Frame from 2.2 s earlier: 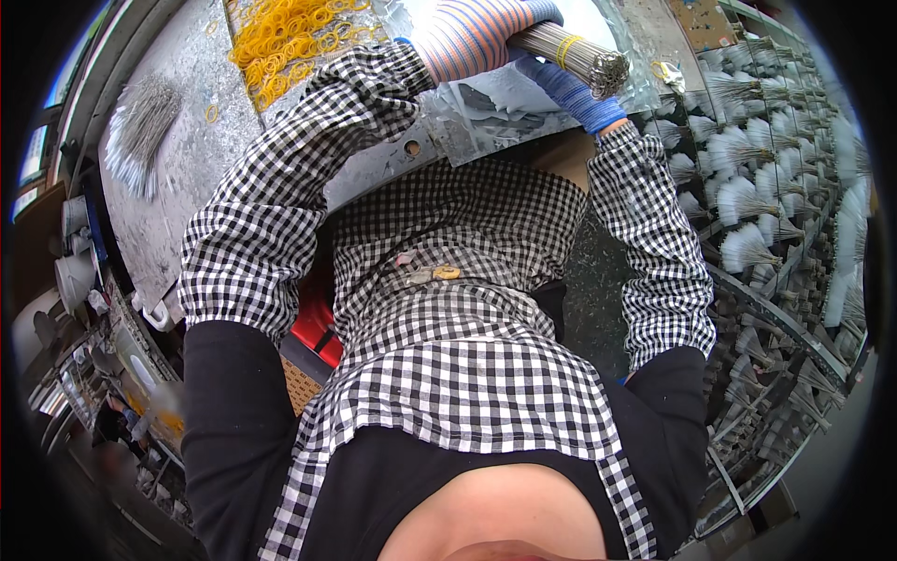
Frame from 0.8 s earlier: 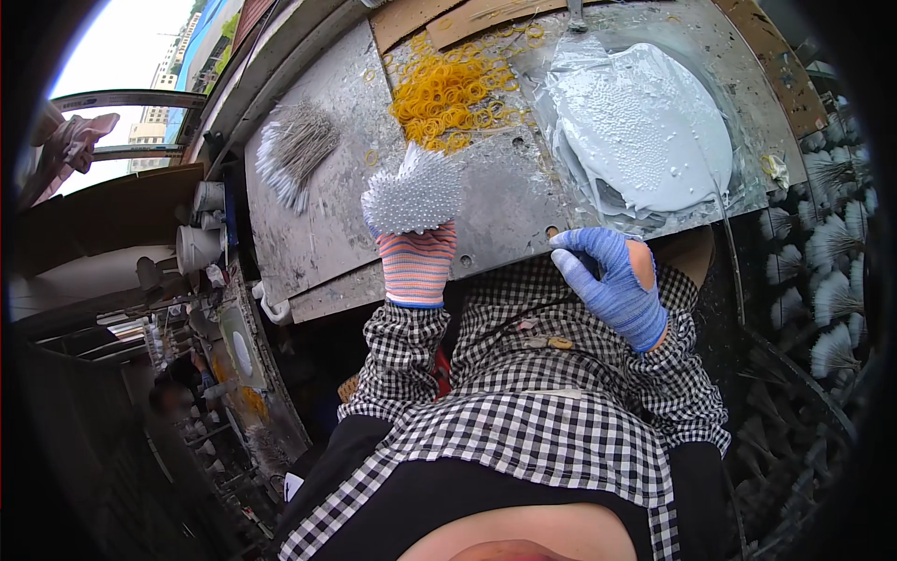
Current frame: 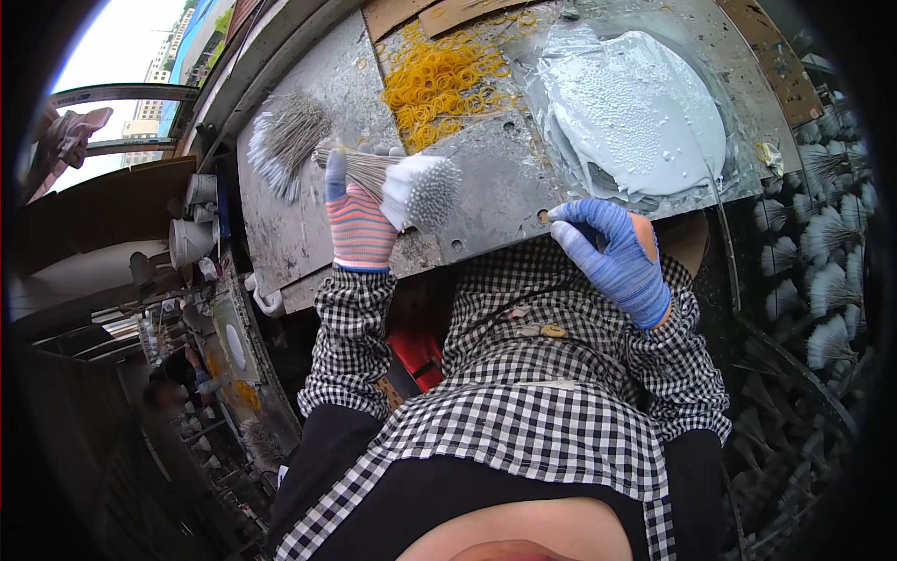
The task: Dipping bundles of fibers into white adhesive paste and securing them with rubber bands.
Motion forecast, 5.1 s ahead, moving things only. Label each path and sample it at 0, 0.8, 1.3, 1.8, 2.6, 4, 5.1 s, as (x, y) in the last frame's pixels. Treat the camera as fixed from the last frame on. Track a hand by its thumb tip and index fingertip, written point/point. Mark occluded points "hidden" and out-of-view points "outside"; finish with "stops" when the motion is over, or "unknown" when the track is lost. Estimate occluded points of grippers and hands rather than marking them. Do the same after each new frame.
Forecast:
rubber-banded bundle of white-tipped fibers: (392, 180) (418, 176) (431, 160) (448, 161) (448, 154) (509, 117) (628, 106)
left hand: (347, 158)/(387, 141) (424, 179)/(415, 112) (454, 166)/(436, 90) (461, 140)/(461, 115) (459, 145)/(459, 117) (534, 82)/(508, 23) (647, 107)/(658, 83)
right hand: (560, 229)/(558, 215) (480, 213)/(478, 203) (490, 214)/(494, 198) (506, 176)/(499, 178) (496, 176)/(489, 173) (557, 148)/(557, 129) (622, 119)/(627, 106)

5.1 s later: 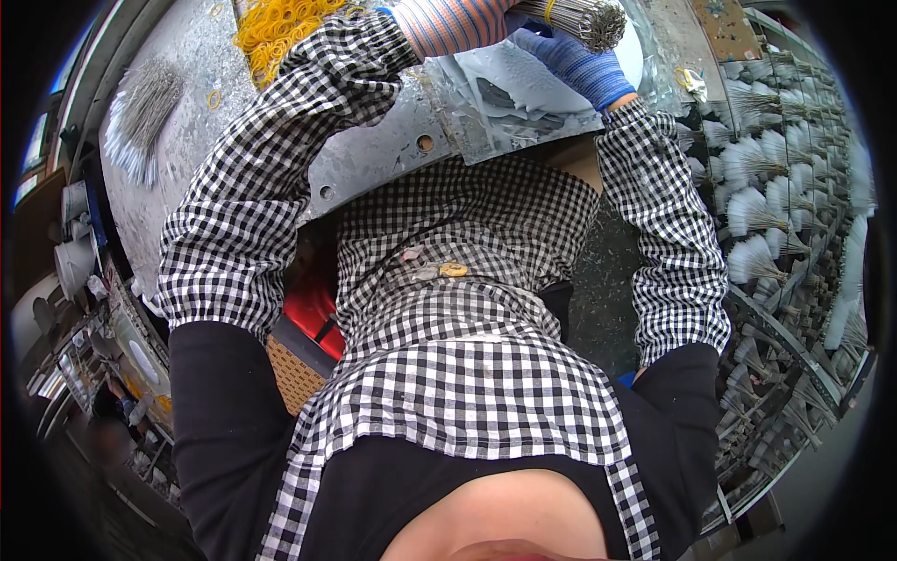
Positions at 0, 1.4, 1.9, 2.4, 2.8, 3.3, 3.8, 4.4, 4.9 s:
rubber-banded bundle of white-tipped fibers: (540, 11) (225, 178) (236, 181) (230, 190) (197, 214) (219, 203) (254, 145) (264, 148) (268, 140)
left hand: (564, 14)/outside (181, 210)/(200, 171) (195, 212)/(209, 177) (186, 214)/(204, 172) (189, 221)/(172, 198) (223, 196)/(181, 167) (285, 143)/(237, 95) (298, 171)/(252, 88) (300, 169)/(259, 77)
right hand: (518, 36)/(524, 23) (352, 185)/(342, 170) (354, 180)/(349, 171) (355, 179)/(350, 170) (355, 172)/(349, 163) (354, 136)/(348, 125) (327, 179)/(332, 145) (333, 178)/(333, 154) (351, 168)/(339, 148)

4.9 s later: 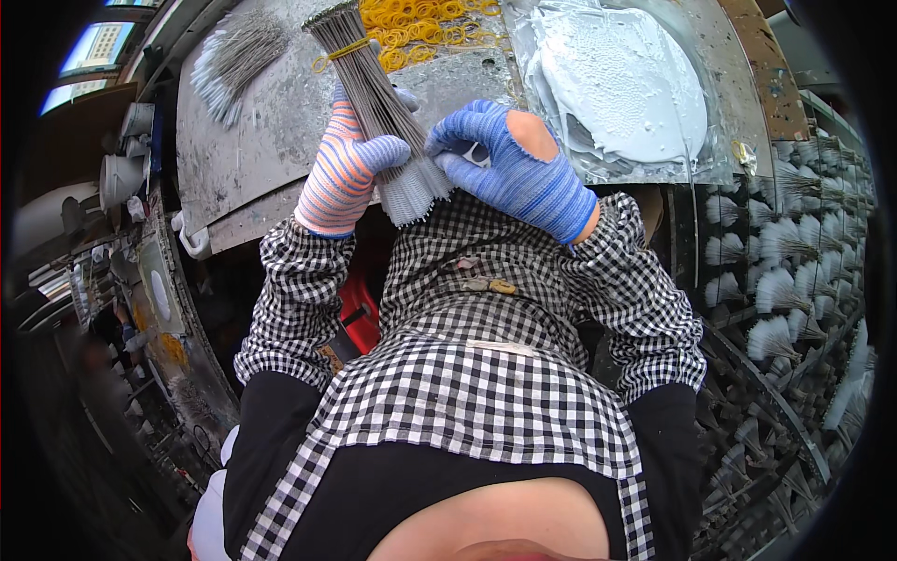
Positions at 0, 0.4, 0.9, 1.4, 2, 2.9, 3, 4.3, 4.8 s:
rubber-banded bundle of white-tipped fibers: (376, 115) (410, 86) (449, 64) (463, 59) (572, 59) (646, 79) (646, 79) (529, 71) (288, 26)
left hand: (401, 149)/(379, 56) (435, 120)/(412, 45) (495, 97)/(469, 34) (491, 89)/(477, 7) (642, 55)/(647, 15) (640, 63)/(663, 62) (639, 63)/(663, 62) (540, 14)/(563, 14) outside
right hand: (446, 163)/(440, 142) (469, 148)/(468, 127) (512, 142)/(508, 115) (512, 124)/(519, 108) (611, 83)/(610, 67) (605, 58)/(612, 33) (607, 62)/(612, 36) (723, 57)/(725, 37) outside

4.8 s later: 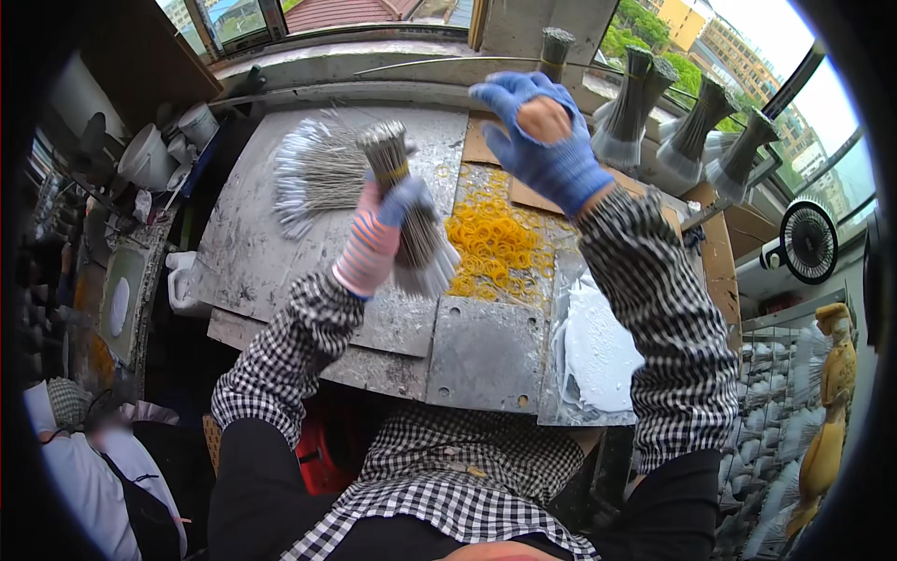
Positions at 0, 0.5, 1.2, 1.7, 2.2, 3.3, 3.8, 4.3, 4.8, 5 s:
rubber-banded bundle of white-tipped fibers: (406, 210) (344, 126) (390, 137) (518, 122) (607, 146) (583, 118) stops
large bunch of loose white-tipped fibers: (322, 182) (322, 182) (322, 182) (322, 182) (322, 182) (336, 176) (314, 235) (319, 235) (333, 282) (328, 293)
bunch of loose white-tipped fibers: hidden hidden hidden hidden hidden (337, 146) (337, 146) (315, 182) (341, 228) (354, 221)
left hand: (418, 185)/(417, 155) (347, 85)/(335, 82) (401, 124)/(375, 92) (527, 98)/(509, 82) (620, 104)/(602, 63) (334, 201)/(342, 152) (314, 261)/(322, 220) (317, 263)/(326, 221) (347, 294)/(355, 282) (337, 308)/(350, 292)
right hand: (493, 126)/(484, 98) (436, 82)/(438, 78) (453, 95)/(451, 89) (563, 74)/(543, 41) (664, 70)/(675, 63) (393, 169)/(387, 148) (420, 171)/(412, 168) (313, 187)/(331, 165) (356, 262)/(359, 226) (374, 249)/(367, 221)

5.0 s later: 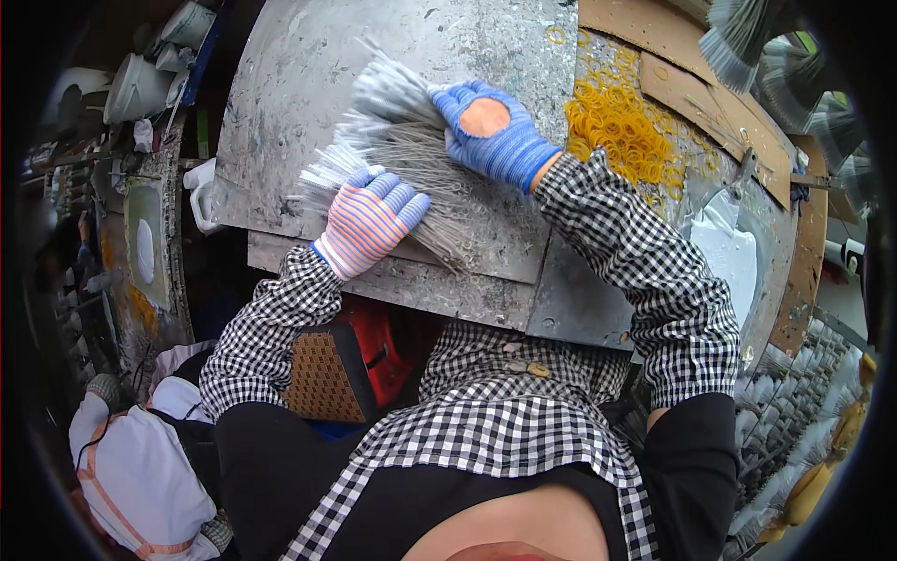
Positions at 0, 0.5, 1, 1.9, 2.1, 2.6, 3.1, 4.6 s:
large bunch of loose white-tipped fibers: (392, 208) (401, 215) (388, 230) outside (654, 479) (655, 508) hidden (573, 379)
left hand: (405, 218)/(420, 196) (385, 214)/(417, 177) (387, 213)/(396, 201) (543, 282)/(542, 220) (619, 319)/(628, 271) (631, 296)/(643, 257) (654, 351)/(671, 304) (537, 314)/(570, 274)
right hand: (450, 131)/(436, 92) (429, 133)/(433, 82) (440, 111)/(438, 75) (464, 311)/(525, 178) (541, 282)/(571, 207) (723, 383)/(828, 374) (488, 368)/(516, 232) (548, 301)/(568, 252)

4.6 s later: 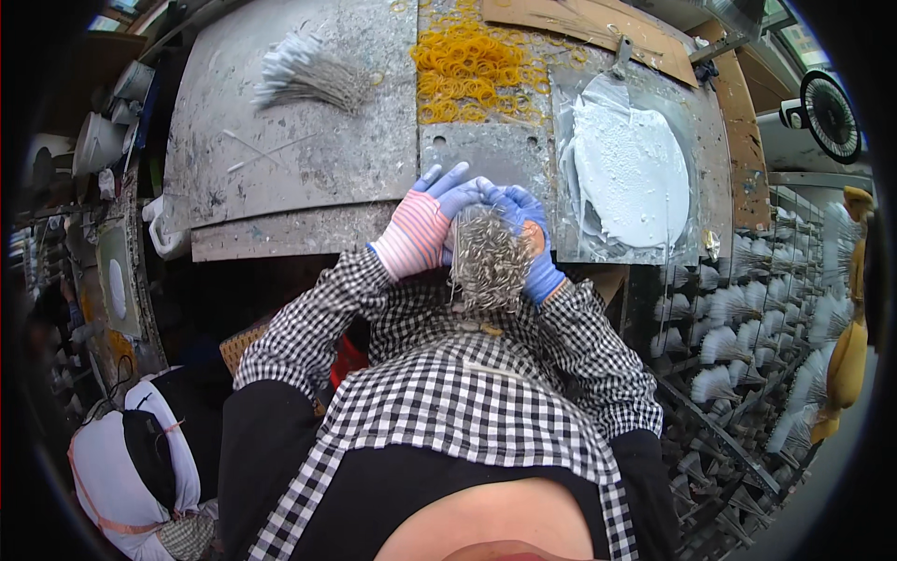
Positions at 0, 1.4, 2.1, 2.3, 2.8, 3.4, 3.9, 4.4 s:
large bunch of loose white-tipped fibers: (488, 252) (474, 229) (480, 227) (539, 236) (629, 175) (479, 232) stops
left hand: (470, 249)/(487, 196) (472, 288)/(473, 275) (415, 273)/(411, 274) (358, 270)/(352, 259) (396, 285)/(388, 280) (476, 300)/(485, 262) (476, 292)/(461, 283) (468, 280)/(467, 272)
right hand: (476, 232)/(486, 184) (477, 289)/(482, 256) (523, 296)/(521, 295) (553, 306)/(550, 294) (575, 230)/(573, 232) (481, 289)/(474, 266) (468, 291)/(465, 273) (468, 300)/(458, 279)

